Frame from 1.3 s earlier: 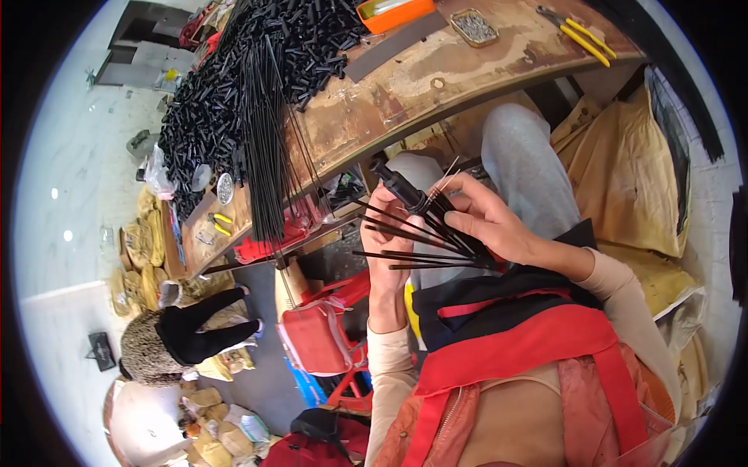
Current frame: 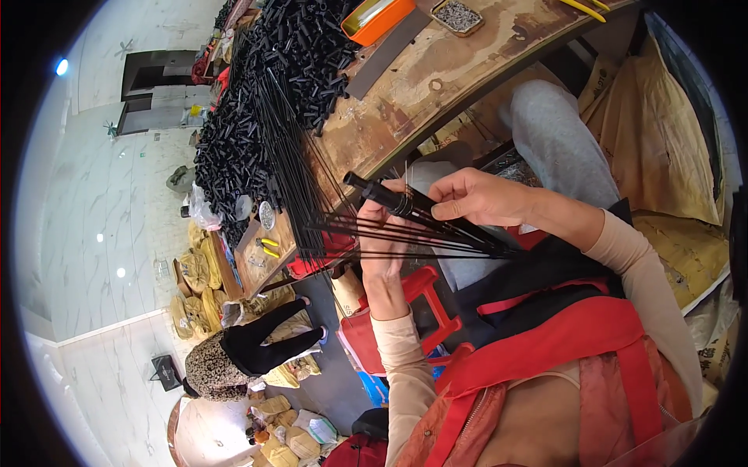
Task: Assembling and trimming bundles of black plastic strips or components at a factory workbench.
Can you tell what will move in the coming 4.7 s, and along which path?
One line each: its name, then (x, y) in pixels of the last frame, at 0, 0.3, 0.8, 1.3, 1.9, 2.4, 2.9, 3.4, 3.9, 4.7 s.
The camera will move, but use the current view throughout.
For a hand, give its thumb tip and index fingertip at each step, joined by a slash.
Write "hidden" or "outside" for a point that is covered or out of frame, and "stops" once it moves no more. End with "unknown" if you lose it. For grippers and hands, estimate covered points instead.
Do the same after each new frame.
black umbrella rib bundle with plastic hub: (418, 216) (422, 201) (413, 212) (408, 215) (414, 214) (421, 224) (441, 210) (466, 173) (453, 203) (465, 213)
yellow-handled pliers: (581, 6) (581, 6) (581, 6) (581, 6) (581, 6) (581, 6) (581, 6) outside (538, 192) (547, 217)
left hand: (400, 210)/(394, 186) (392, 183)/(410, 176) (426, 204)/(411, 194) (439, 198)/(426, 188) (445, 202)/(441, 191) (444, 212)/(440, 200) (461, 202)/(472, 203) (502, 185)/(494, 166) (492, 200)/(485, 177) (498, 227)/(496, 180)
right hand: (435, 212)/(430, 211) (439, 211)/(433, 208) (439, 210)/(438, 202) (442, 216)/(445, 207) (456, 211)/(456, 207) (453, 214)/(427, 221) (512, 207)/(496, 194) outside (567, 197)/(532, 174) (567, 259)/(539, 223)

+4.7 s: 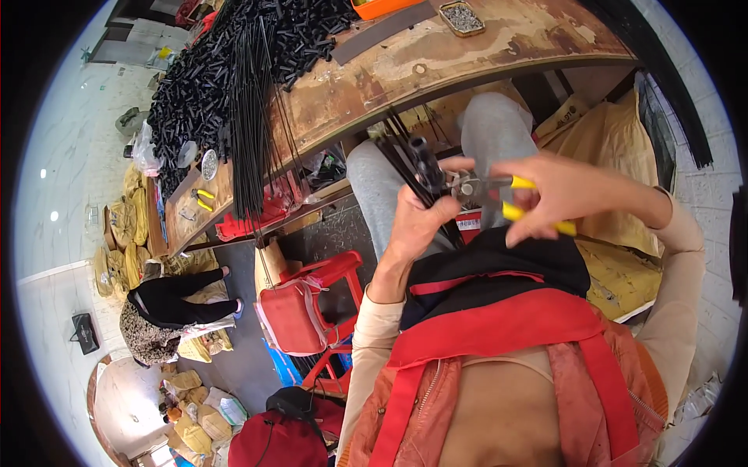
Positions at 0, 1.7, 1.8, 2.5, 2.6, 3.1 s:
black umbrella rib bundle with plastic hub: (428, 182) (418, 166) (420, 165) (403, 188) (403, 189) (411, 192)
yellow-handled pliers: (512, 195) (503, 178) (510, 175) (488, 180) (491, 182) (500, 186)
left hand: (460, 199)/(462, 161) (448, 175)/(444, 178) (450, 174)/(447, 178) (434, 192)/(425, 195) (434, 193)/(426, 198) (439, 205)/(437, 197)
right hand: (520, 242)/(496, 208) (495, 177)/(520, 210) (496, 173)/(527, 205) (490, 190)/(478, 181) (491, 195)/(484, 195) (495, 198)/(494, 198)

